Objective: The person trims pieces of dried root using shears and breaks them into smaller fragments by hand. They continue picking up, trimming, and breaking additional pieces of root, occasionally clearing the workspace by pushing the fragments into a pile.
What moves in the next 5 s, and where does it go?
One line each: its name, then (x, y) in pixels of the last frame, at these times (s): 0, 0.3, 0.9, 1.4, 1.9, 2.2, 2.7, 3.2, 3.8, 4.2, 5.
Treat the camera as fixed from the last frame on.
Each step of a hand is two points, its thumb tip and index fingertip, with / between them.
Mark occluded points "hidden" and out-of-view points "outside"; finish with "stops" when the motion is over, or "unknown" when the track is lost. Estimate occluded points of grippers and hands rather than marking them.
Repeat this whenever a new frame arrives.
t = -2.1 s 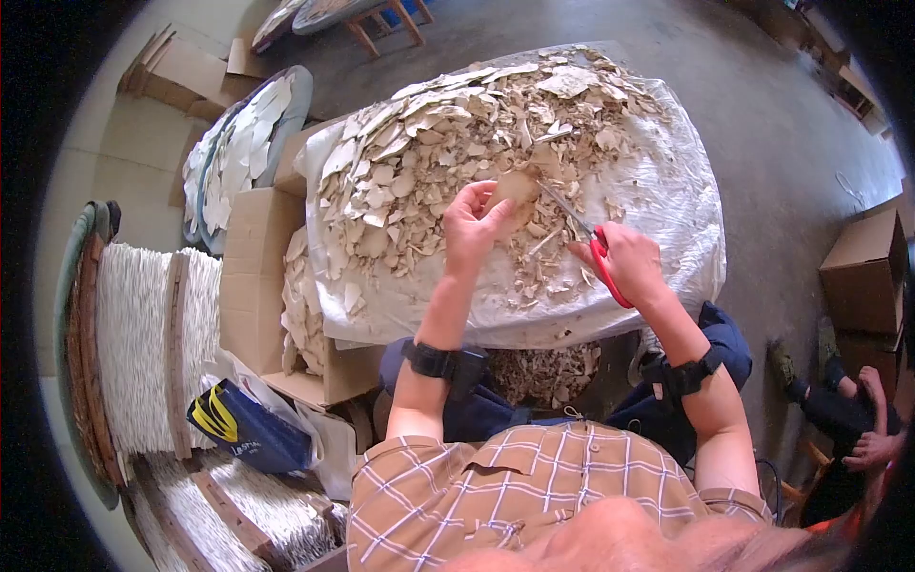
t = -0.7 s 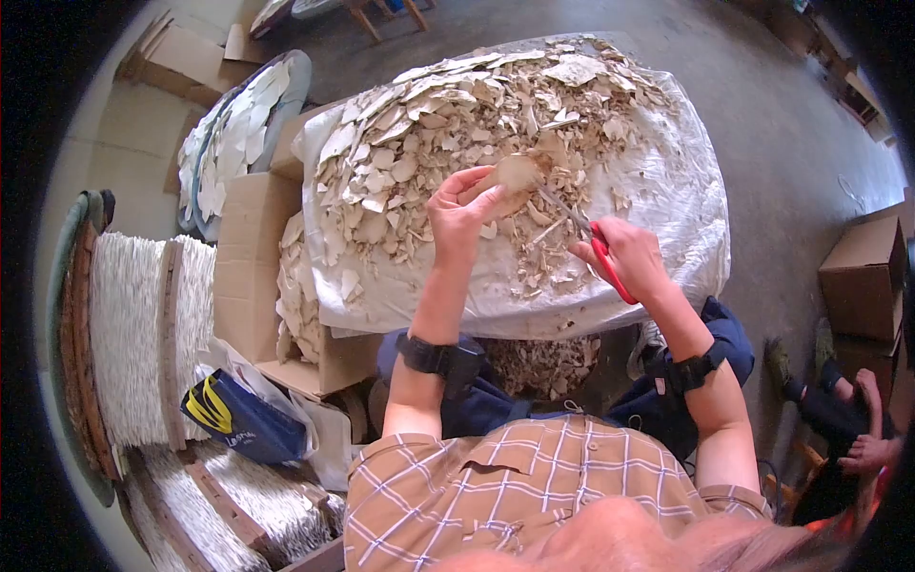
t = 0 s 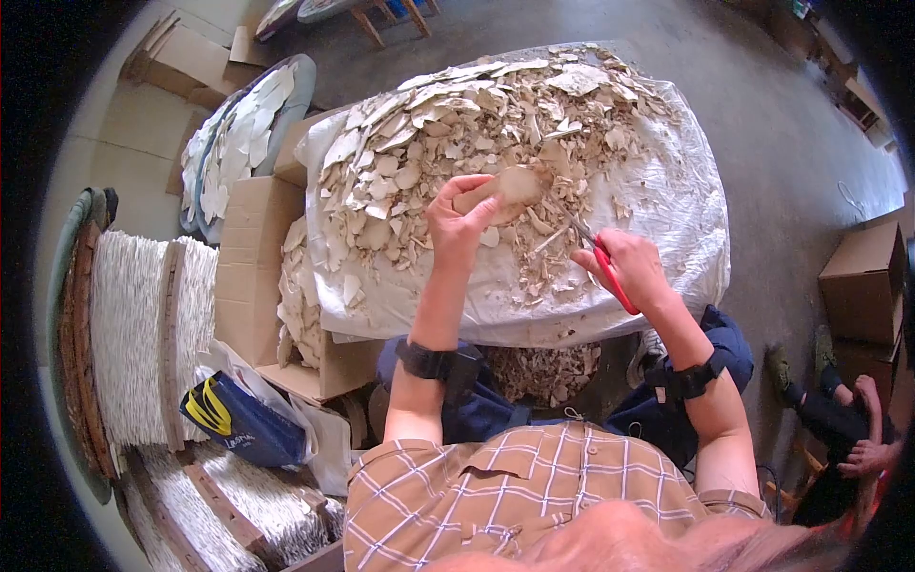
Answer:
red-handled shears: (595, 246) (596, 244) (587, 252) (585, 254) (583, 250) (583, 254) (579, 259) stops
large tan dried root slice: (515, 187) (514, 189) (499, 197) (490, 199) (501, 189) (524, 181) (525, 182) (504, 182) (507, 193) (509, 200) (500, 200)
left hand: (497, 196)/(486, 181) (499, 195)/(489, 180) (517, 200)/(521, 192) (507, 202)/(510, 190) (508, 211)/(508, 188) (499, 205)/(500, 190) (524, 208)/(529, 205) (504, 201)/(507, 195) (499, 203)/(510, 196) (510, 209)/(519, 203) (503, 204)/(508, 198)
right hand: (576, 255)/(607, 256) (577, 253)/(607, 255) (562, 257)/(594, 260) (559, 261)/(590, 267) (559, 263)/(591, 259) (559, 268)/(590, 263) (553, 267)/(586, 270) (556, 262)/(589, 266) (560, 268)/(591, 265) (559, 269)/(592, 267) (557, 276)/(587, 270)

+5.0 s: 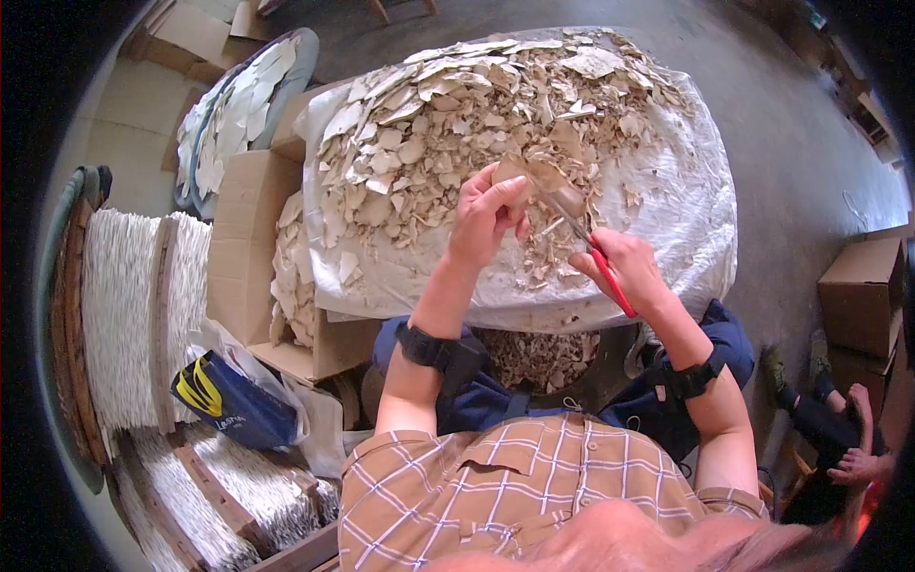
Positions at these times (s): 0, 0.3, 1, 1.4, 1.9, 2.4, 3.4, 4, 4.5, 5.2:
red-handled shears: (593, 247) (594, 250) (592, 245) (597, 243) (618, 224) (605, 228) (659, 211) (631, 203) (596, 225) (597, 227)
large tan dried root slice: (515, 177) (530, 186) (523, 187) (535, 203) hidden hidden hidden hidden hidden hidden
small pale dried root chunk: hidden hidden hidden hidden hidden hidden (554, 128) (591, 209) (543, 178) (534, 177)
left hand: (517, 182)/(524, 176) (540, 197)/(543, 200) (529, 197)/(532, 200) (546, 211)/(547, 210) (373, 192)/(383, 189) (589, 248)/(594, 222) (541, 132)/(543, 126) (564, 222)/(575, 205) (538, 179)/(529, 155) (527, 177)/(515, 146)
right hand: (568, 261)/(599, 256) (569, 262)/(599, 258) (568, 259)/(600, 253) (574, 250)/(603, 256) (597, 224)/(614, 240) (596, 234)/(593, 232) (643, 214)/(644, 202) (607, 210)/(609, 189) (571, 233)/(587, 204) (576, 235)/(594, 205)

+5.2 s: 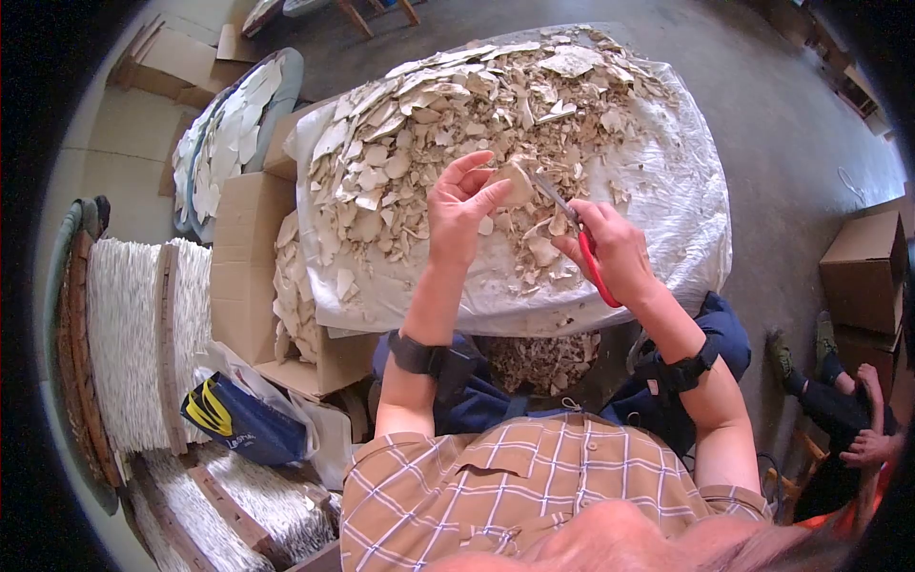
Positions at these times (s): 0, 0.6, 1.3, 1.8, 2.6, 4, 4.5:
small pale dried root chunk: (512, 184) (498, 183) (497, 179) (500, 180) (494, 186) (486, 180) (495, 188)
left hand: (504, 186)/(491, 155) (498, 184)/(494, 171) (500, 186)/(504, 182) (502, 184)/(507, 178) (497, 196)/(503, 191) (485, 185)/(490, 183) (488, 186)/(495, 184)
right hand: (559, 239)/(575, 207) (554, 243)/(569, 208) (554, 244)/(571, 216) (553, 248)/(567, 223) (556, 248)/(570, 220) (557, 249)/(571, 213) (563, 249)/(572, 225)

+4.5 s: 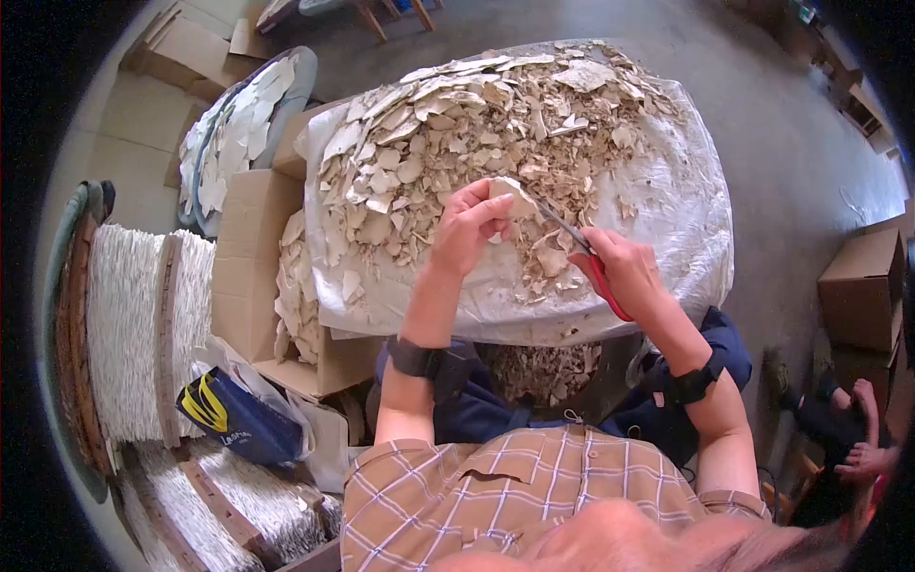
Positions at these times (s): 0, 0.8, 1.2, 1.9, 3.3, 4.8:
red-handled shears: (588, 250) (583, 241) (594, 253) (591, 238) (577, 242) (567, 239)
small oval dried root slice: hidden hidden (472, 233) (476, 224) (492, 190) (501, 197)
left hand: (505, 194)/(511, 193) (519, 214)/(511, 201) (327, 216)/(335, 217) (482, 212)/(485, 206) (490, 190)/(494, 185) (502, 198)/(508, 193)
right hand: (574, 260)/(583, 237) (565, 252)/(579, 223) (568, 248)/(583, 219) (563, 246)/(581, 218) (551, 248)/(566, 223) (551, 244)/(567, 219)

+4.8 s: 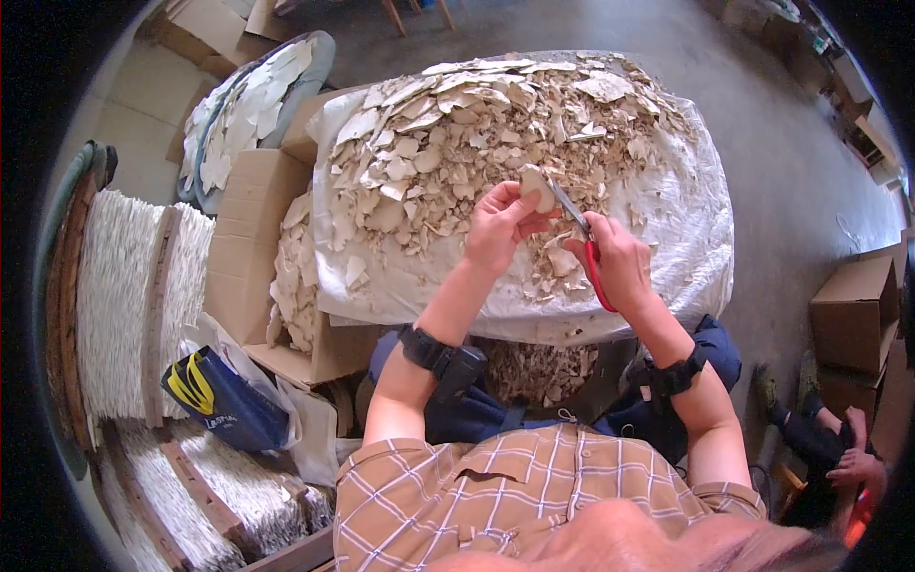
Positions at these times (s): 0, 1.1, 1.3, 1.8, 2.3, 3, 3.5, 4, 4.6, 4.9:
small oval dried root slice: (536, 189) (523, 197) (526, 202) (522, 209) (519, 204) (539, 213) (538, 214) (534, 221) (527, 209) (528, 217)
left hand: (529, 192)/(535, 189) (525, 196)/(529, 193) (530, 203)/(534, 199) (527, 211)/(530, 208) (524, 206)/(528, 204) (538, 220)/(544, 213) (544, 223)/(549, 219) (541, 230)/(548, 226) (533, 222)/(536, 222) (535, 226)/(539, 224)
right hand: (572, 241)/(589, 219) (578, 247)/(593, 215) (578, 252)/(591, 216) (580, 258)/(588, 225) (575, 254)/(583, 233) (576, 257)/(590, 225) (576, 265)/(586, 229) (576, 269)/(585, 233) (578, 256)/(591, 229) (584, 262)/(591, 232)

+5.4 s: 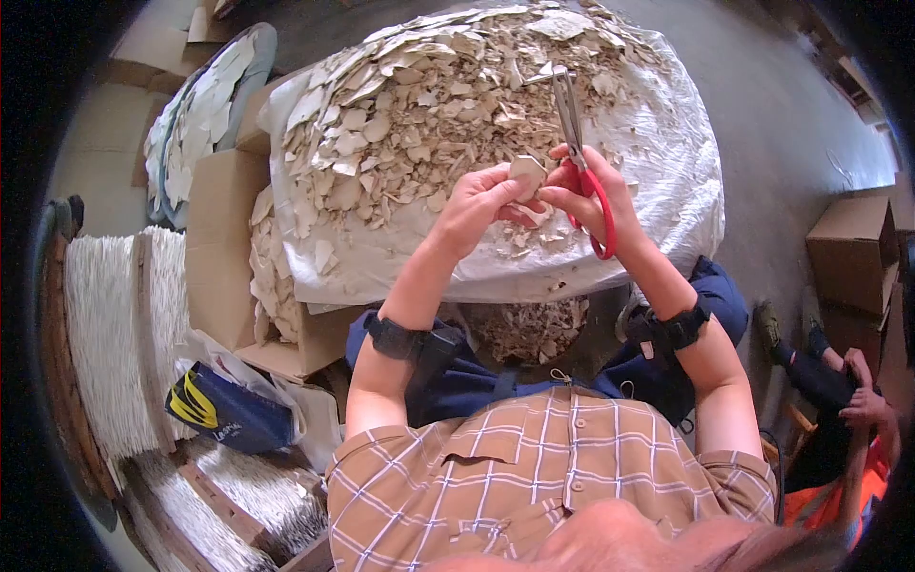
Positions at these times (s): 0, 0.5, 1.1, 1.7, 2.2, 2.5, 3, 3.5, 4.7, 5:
red-handled shears: (579, 163) (600, 160) (581, 170) (600, 157) (607, 160) (608, 162) (594, 172) (590, 174) (596, 174) (600, 175)
small oval dried root slice: (526, 177) (462, 166) (497, 193) hidden hidden hidden hidden hidden hidden hidden
left hand: (524, 176)/(540, 181) (456, 163)/(467, 160) (496, 191)/(501, 191) (486, 174)/(486, 169) (499, 151)/(510, 117) (511, 144)/(516, 136) (505, 127)/(511, 116) (523, 142)/(523, 127) (356, 199)/(340, 199) (339, 199)/(333, 203)
right hand: (544, 192)/(553, 162) (581, 172)/(581, 144) (579, 190)/(562, 167) (592, 167)/(598, 135) (609, 161)/(606, 142) (612, 164)/(608, 147) (572, 175)/(588, 152) (564, 181)/(578, 156) (582, 183)/(595, 156) (586, 185)/(598, 157)

